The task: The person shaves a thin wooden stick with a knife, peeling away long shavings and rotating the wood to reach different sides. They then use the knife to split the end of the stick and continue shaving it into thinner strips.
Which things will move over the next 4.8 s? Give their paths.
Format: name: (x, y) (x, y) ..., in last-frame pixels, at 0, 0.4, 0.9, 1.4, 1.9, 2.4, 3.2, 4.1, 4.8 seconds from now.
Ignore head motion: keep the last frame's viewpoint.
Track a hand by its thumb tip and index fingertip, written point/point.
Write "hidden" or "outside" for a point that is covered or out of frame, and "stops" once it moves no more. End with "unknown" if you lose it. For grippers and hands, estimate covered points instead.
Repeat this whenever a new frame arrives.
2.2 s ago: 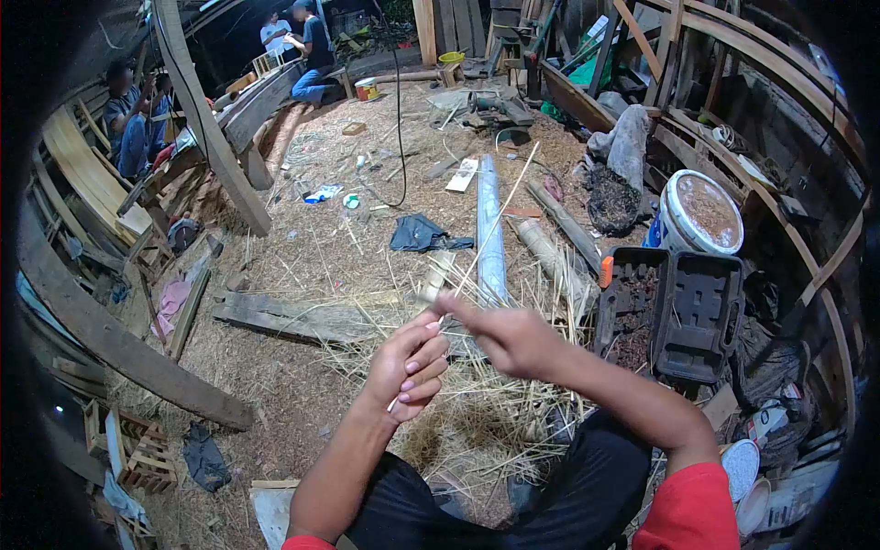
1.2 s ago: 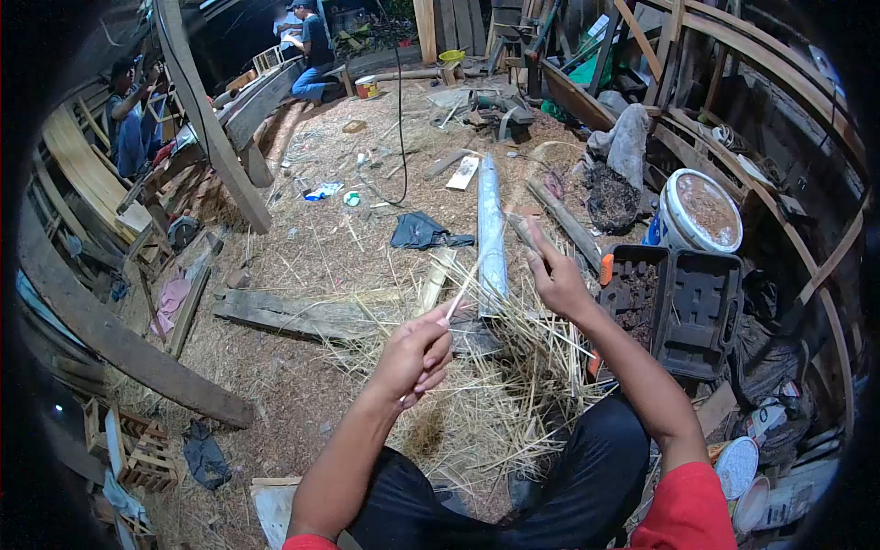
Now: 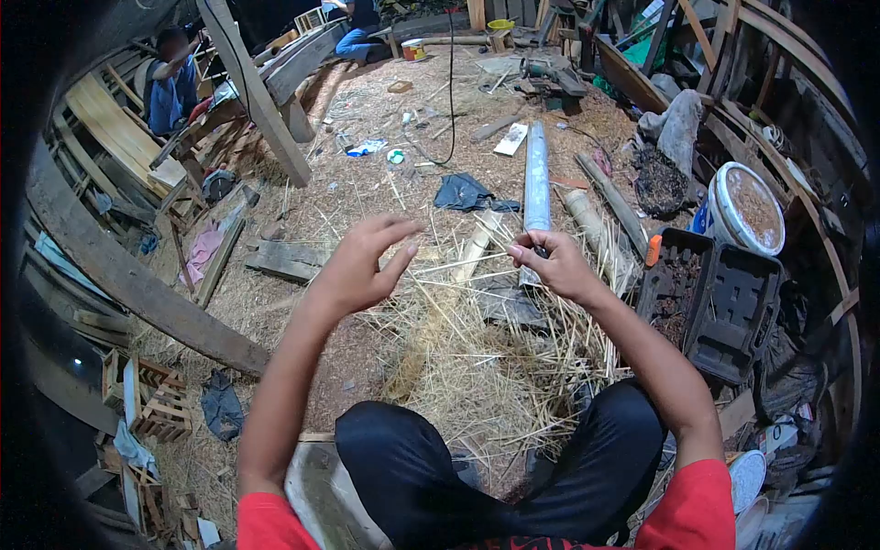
thin wooden stick: (461, 264) (439, 278) (448, 328) (471, 342) (443, 335) (472, 349) (454, 343) (472, 345) (469, 347)
small knife: (536, 249) (540, 209) (460, 289) (571, 198) (460, 293) (573, 201) (503, 240) (568, 218) (555, 217)
left hand: (412, 246)/(422, 224) (431, 291)/(443, 270) (452, 297)/(470, 264) (473, 330)/(496, 295) (452, 305)/(469, 271) (478, 331)/(501, 298) (465, 318)/(482, 282) (479, 336)/(505, 297) (478, 330)/(500, 295)
right hand: (513, 250)/(513, 254) (532, 223)/(532, 196) (499, 321)/(457, 279) (577, 211)/(571, 174) (505, 323)/(460, 286) (573, 219)/(567, 182) (530, 278)/(501, 232) (571, 231)/(560, 198) (558, 240)/(549, 200)

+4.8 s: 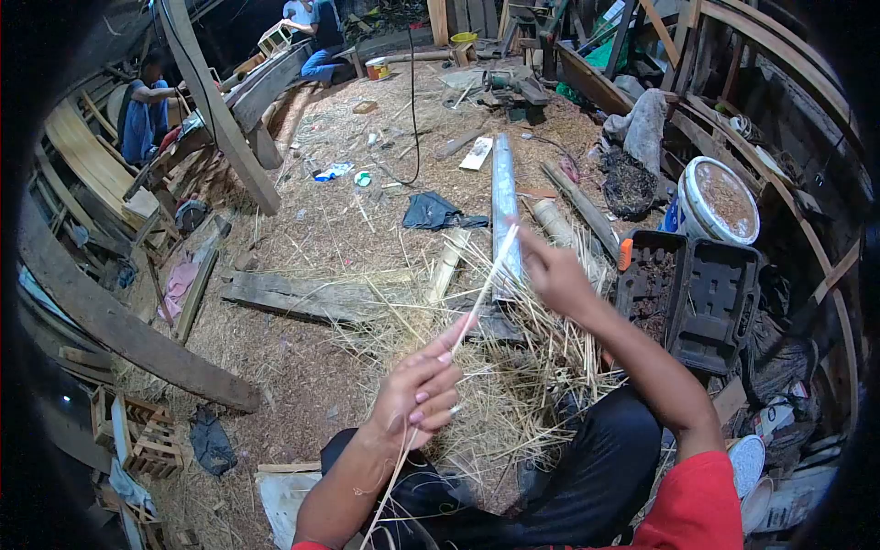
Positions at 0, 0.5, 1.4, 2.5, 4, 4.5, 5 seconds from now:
small knife: (520, 234) (442, 326) (470, 264) (440, 328) (446, 331) (468, 299) (472, 281)
left hand: (446, 357)/(467, 319) (430, 343)/(445, 309) (441, 347)/(457, 315) (433, 341)/(447, 305) (438, 340)/(450, 303) stops
right hand: (524, 257)/(512, 217) (489, 346)/(443, 312) (502, 304)/(471, 262) (488, 349)/(443, 319) (492, 345)/(450, 314) (501, 320)/(468, 286) (503, 313)/(474, 274)

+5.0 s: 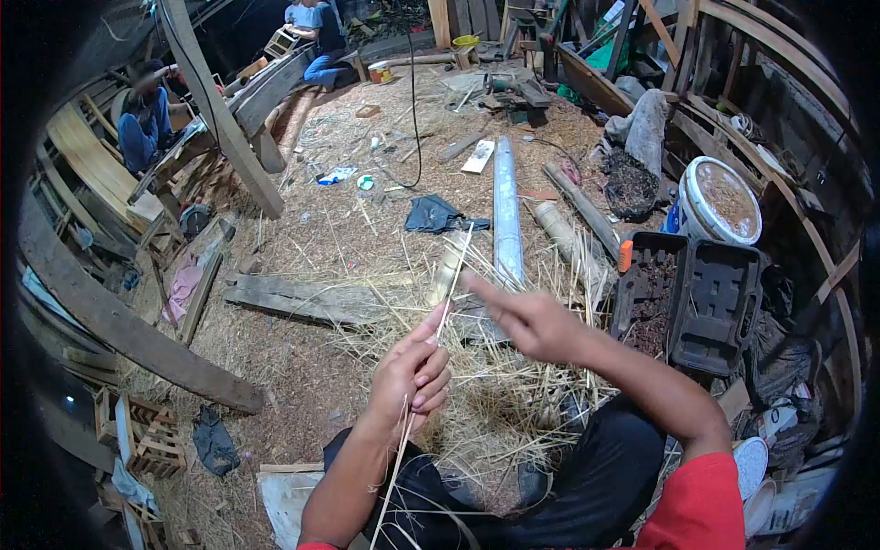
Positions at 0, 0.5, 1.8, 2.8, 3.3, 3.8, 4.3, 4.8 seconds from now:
thin wooden stick: (424, 366) (437, 378) (440, 368) (460, 357) (426, 321) (431, 318) (434, 329) (441, 333)
small knife: (467, 283) (520, 240) (535, 230) (538, 210) (422, 323) (448, 283) (431, 336) (506, 235)
left hand: (435, 344)/(447, 307) (446, 355)/(467, 318) (448, 353)/(469, 317) (465, 354)/(483, 323) (414, 337)/(429, 305) (416, 346)/(437, 304) (422, 337)/(442, 302) (429, 343)/(454, 309)
right hand: (498, 315)/(469, 276) (530, 261)/(517, 228) (536, 250)/(524, 212) (519, 231)/(518, 243) (468, 344)/(425, 309) (491, 313)/(448, 275) (484, 354)/(433, 324) (512, 270)/(498, 231)

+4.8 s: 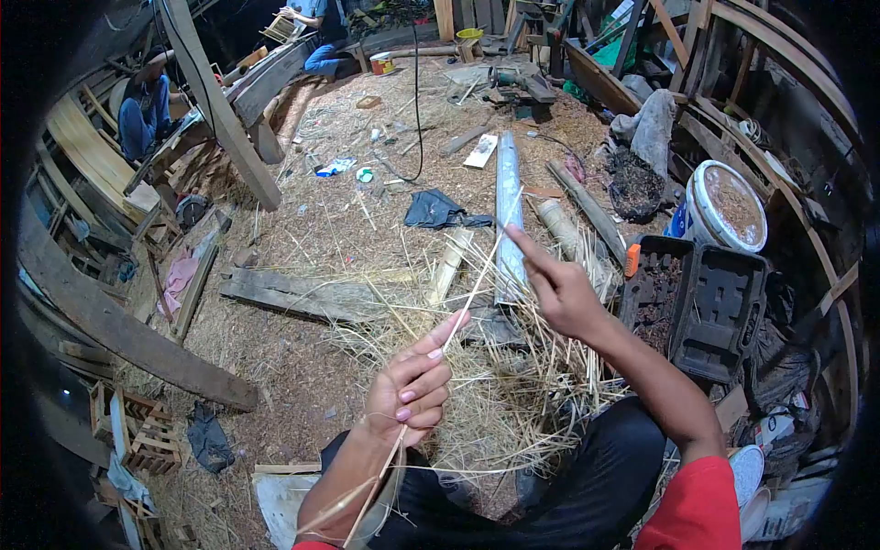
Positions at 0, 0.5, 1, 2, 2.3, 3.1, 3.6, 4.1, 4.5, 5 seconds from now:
thin wooden stick: (445, 344) (459, 338) (454, 345) (450, 347) (444, 343) (471, 347) (456, 340) (446, 335) (450, 338) (437, 164)
small knife: (516, 239) (491, 267) (462, 300) (493, 243) (474, 303) (520, 231) (492, 249) (476, 255) (478, 263) (495, 245)
left hand: (433, 355)/(459, 317) (449, 359)/(465, 319) (451, 356)/(467, 318) (443, 348)/(469, 316) (442, 340)/(463, 310) (469, 357)/(479, 329) (452, 349)/(467, 323) (445, 338)/(457, 313) (451, 331)/(464, 318) (436, 198)/(440, 188)
right hand: (522, 276)/(507, 234) (511, 285)/(511, 301) (493, 303)/(491, 313) (506, 261)/(508, 282) (492, 294)/(494, 309) (525, 252)/(518, 281) (506, 271)/(504, 287) (491, 278)/(490, 295) (498, 282)/(490, 295) (501, 236)/(488, 253)

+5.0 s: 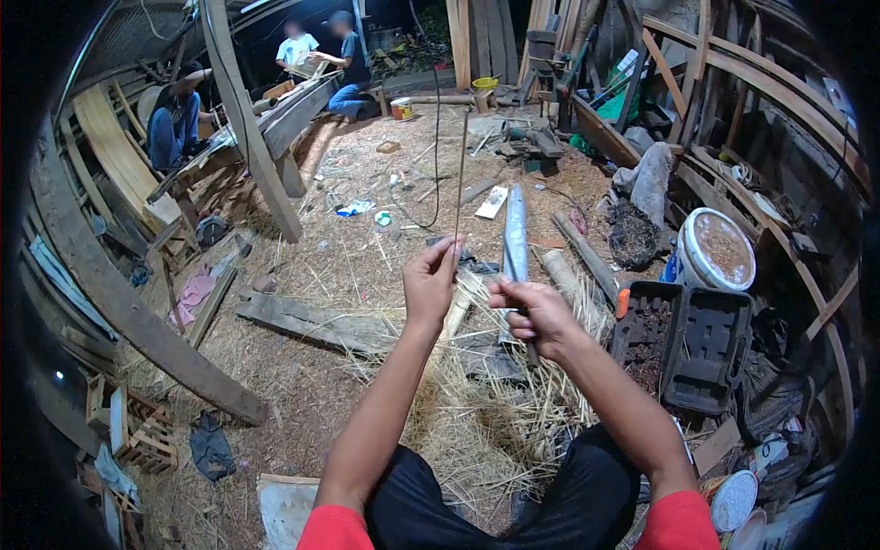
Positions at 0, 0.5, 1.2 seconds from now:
thin wooden stick: (458, 220) (457, 343) (436, 269)
small knife: (500, 286) (536, 262) (451, 292)
left hand: (456, 247)/(459, 239) (478, 308)/(488, 297) (420, 316)/(432, 289)
right hand: (506, 279)/(495, 292) (513, 270)/(516, 269) (471, 319)/(456, 284)

